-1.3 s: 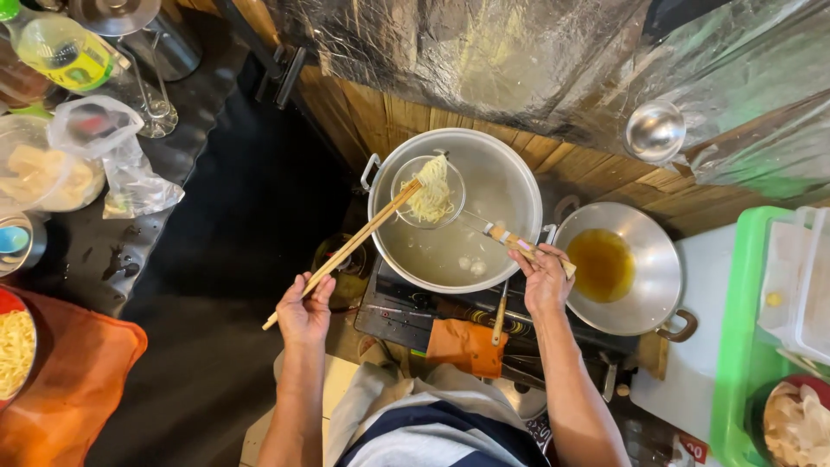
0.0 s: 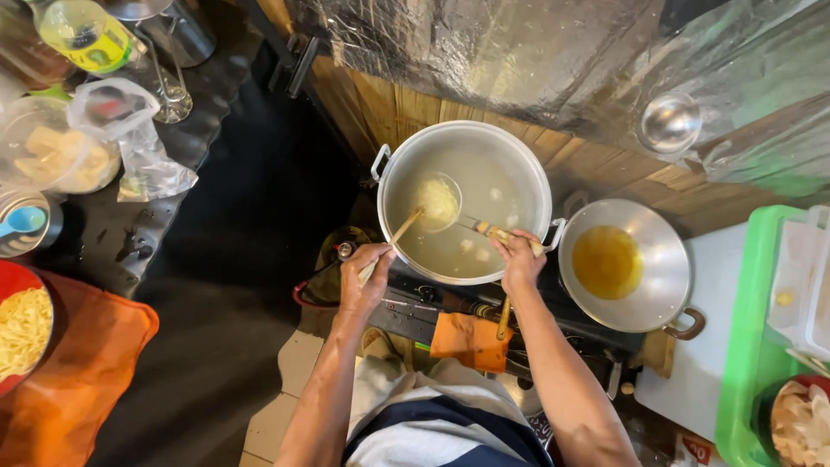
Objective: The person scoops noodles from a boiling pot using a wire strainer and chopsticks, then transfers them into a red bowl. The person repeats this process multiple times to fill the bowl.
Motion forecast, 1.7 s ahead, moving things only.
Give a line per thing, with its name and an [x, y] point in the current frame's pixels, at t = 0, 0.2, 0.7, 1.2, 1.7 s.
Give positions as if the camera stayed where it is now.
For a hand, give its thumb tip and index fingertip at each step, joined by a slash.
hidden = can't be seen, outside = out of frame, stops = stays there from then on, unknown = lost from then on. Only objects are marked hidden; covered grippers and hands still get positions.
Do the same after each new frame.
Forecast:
long wooden chopsticks: [390, 244] [372, 249] [356, 259] [333, 248] [355, 277]
wire strainer with wooden handle: [458, 217] [458, 215] [469, 206] [471, 219] [486, 212]
bunch of yellow noodles: [436, 202] [431, 197] [440, 185] [446, 182] [452, 193]
left hand: [392, 254]/[392, 246] [366, 262]/[367, 255] [311, 281]/[320, 281] [275, 274]/[287, 277] [329, 289]/[333, 284]
right hand: [514, 237]/[517, 232] [531, 249]/[533, 244] [562, 263]/[563, 256] [558, 264]/[559, 258] [576, 265]/[579, 258]

